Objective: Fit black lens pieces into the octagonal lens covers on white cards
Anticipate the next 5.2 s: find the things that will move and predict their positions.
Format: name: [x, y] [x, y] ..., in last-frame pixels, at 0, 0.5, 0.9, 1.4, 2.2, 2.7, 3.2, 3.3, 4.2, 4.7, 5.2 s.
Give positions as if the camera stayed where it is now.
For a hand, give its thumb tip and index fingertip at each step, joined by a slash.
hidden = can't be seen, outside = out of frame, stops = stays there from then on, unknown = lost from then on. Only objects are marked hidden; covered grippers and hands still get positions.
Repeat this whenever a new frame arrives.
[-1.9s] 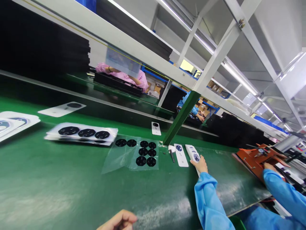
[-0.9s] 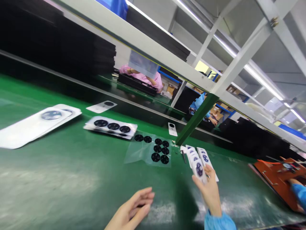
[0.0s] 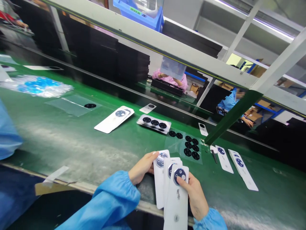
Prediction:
white card with octagonal lens cover: [161, 179] [146, 177] [145, 175] stops
white card with octagonal lens cover: [168, 182] [167, 183] [174, 185] [166, 181] stops
white card with octagonal lens cover: [171, 190] [171, 188] [192, 187] [195, 184] [188, 184] stops
white card with octagonal lens cover: [177, 199] [180, 199] [202, 197] [210, 202] [204, 198] stops
small black piece: hidden hidden hidden hidden hidden [218, 166] [210, 179] [208, 179] hidden hidden hidden
left hand: [163, 152]/[164, 159] [155, 160]/[158, 158] [168, 202]/[178, 183] [183, 217]/[195, 196] [200, 222]/[199, 214] [210, 220]/[207, 202] [212, 211]/[209, 196] [212, 210]/[209, 196] [211, 207]/[209, 196] stops
right hand: [178, 177]/[176, 172] [183, 175]/[183, 174] [202, 173]/[199, 173] [214, 175]/[209, 176] [205, 149]/[204, 147] [217, 161]/[216, 166] [211, 181]/[209, 181] [210, 181]/[208, 181] [208, 177]/[207, 181] [209, 177]/[207, 180] [210, 176]/[209, 179]

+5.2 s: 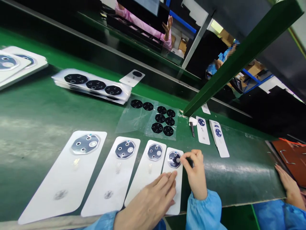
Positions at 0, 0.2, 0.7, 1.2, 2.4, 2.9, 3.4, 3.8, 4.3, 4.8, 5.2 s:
white card with octagonal lens cover: [146, 174] [146, 174] [146, 174] [146, 174] [145, 180] [144, 180] [145, 180] [144, 180] [144, 181] [142, 181] [141, 180]
white card with octagonal lens cover: [172, 181] [172, 180] [171, 181] [172, 182] [161, 181] stops
small black piece: hidden hidden hidden hidden [159, 183] [158, 161] [150, 162] hidden hidden hidden hidden
left hand: [175, 197]/[175, 184] [175, 196]/[175, 184] [174, 197]/[174, 184] [174, 198]/[174, 184] [136, 199]/[146, 185] [134, 197]/[146, 183] [136, 200]/[146, 184] [134, 201]/[145, 186] [135, 199]/[145, 186] [134, 198]/[145, 185] [130, 199]/[143, 186]
right hand: [181, 157]/[179, 160] [180, 156]/[179, 161] [178, 151]/[176, 154] [175, 153]/[172, 157] [164, 179]/[167, 178] [159, 162]/[160, 161] [155, 164]/[150, 166] [157, 156]/[155, 161] [156, 156]/[155, 160] [150, 154]/[147, 158] [152, 151]/[150, 156]

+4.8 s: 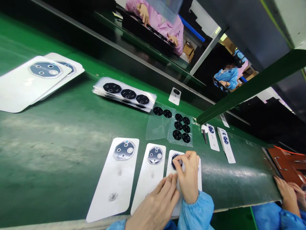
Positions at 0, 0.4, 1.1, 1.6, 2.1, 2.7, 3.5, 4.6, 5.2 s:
small black piece: hidden hidden hidden hidden hidden [162, 161] [154, 159] hidden hidden
left hand: [173, 198]/[177, 187] [172, 198]/[176, 188] [170, 196]/[176, 190] [174, 199]/[176, 191] [153, 208]/[159, 204] [147, 194]/[157, 182] [148, 192]/[156, 178] [141, 193]/[155, 178] [139, 193]/[155, 177]
right hand: [178, 159]/[175, 163] [180, 157]/[178, 161] [190, 151]/[188, 153] [189, 167]/[184, 168] [188, 179]/[188, 177] [164, 163]/[162, 160] [157, 159]/[153, 164] [158, 156]/[156, 162] [161, 153]/[160, 159]

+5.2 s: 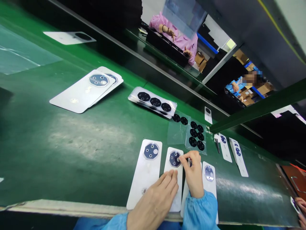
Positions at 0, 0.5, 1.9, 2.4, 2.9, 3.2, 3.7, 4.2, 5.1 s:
white card with octagonal lens cover: [173, 179] [173, 179] [172, 179] [171, 179] [171, 178] [172, 179] [162, 182] stops
small black piece: hidden hidden hidden hidden hidden hidden [171, 189] [164, 173] [155, 152]
left hand: [166, 190]/[177, 178] [166, 188]/[177, 178] [167, 189]/[177, 178] [166, 189]/[177, 178] [167, 189]/[176, 179] [166, 189]/[177, 179] [167, 194]/[173, 196] [149, 229]/[141, 211] [145, 182]/[152, 171]
right hand: [181, 156]/[180, 162] [180, 161]/[179, 164] [178, 149]/[177, 153] [177, 155]/[176, 163] [175, 152]/[175, 156] [188, 150]/[186, 154] [172, 185]/[167, 189] unknown

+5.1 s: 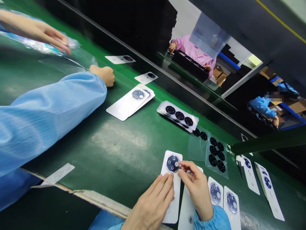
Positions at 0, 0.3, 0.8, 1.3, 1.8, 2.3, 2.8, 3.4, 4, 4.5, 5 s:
small black piece: [179, 165] [175, 170] hidden hidden hidden hidden hidden hidden hidden [184, 142] [184, 142]
left hand: [171, 194]/[175, 185] [168, 197]/[175, 186] [168, 198]/[175, 186] [165, 195]/[174, 185] [166, 195]/[175, 185] [165, 194]/[175, 185] [165, 194]/[175, 185] [163, 195]/[176, 184] [164, 195]/[175, 186] [173, 157]/[178, 160] [183, 148]/[179, 154]
right hand: [180, 169]/[179, 165] [178, 172]/[175, 174] [176, 164]/[173, 169] [180, 166]/[174, 167] [178, 167]/[175, 171] [174, 159]/[172, 163] [174, 160]/[169, 164] [174, 156]/[172, 161] [185, 145]/[178, 143] [184, 197]/[173, 188] [181, 203]/[169, 192]

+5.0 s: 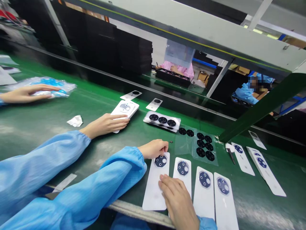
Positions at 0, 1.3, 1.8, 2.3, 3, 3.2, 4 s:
white card with octagonal lens cover: [182, 181] [182, 181] [182, 181] [183, 189] [179, 187] [176, 186] [180, 175]
left hand: [165, 145]/[165, 152] [157, 163]/[163, 163] [155, 163]/[163, 161] [159, 163]/[165, 159] [159, 159]/[163, 159] [156, 159]/[163, 159] [162, 152]/[166, 155]
right hand: [168, 190]/[156, 182] [167, 190]/[158, 179] [168, 188]/[159, 179] [188, 175]/[181, 166] [193, 172]/[183, 164] [191, 171]/[183, 163] [163, 185]/[152, 182]

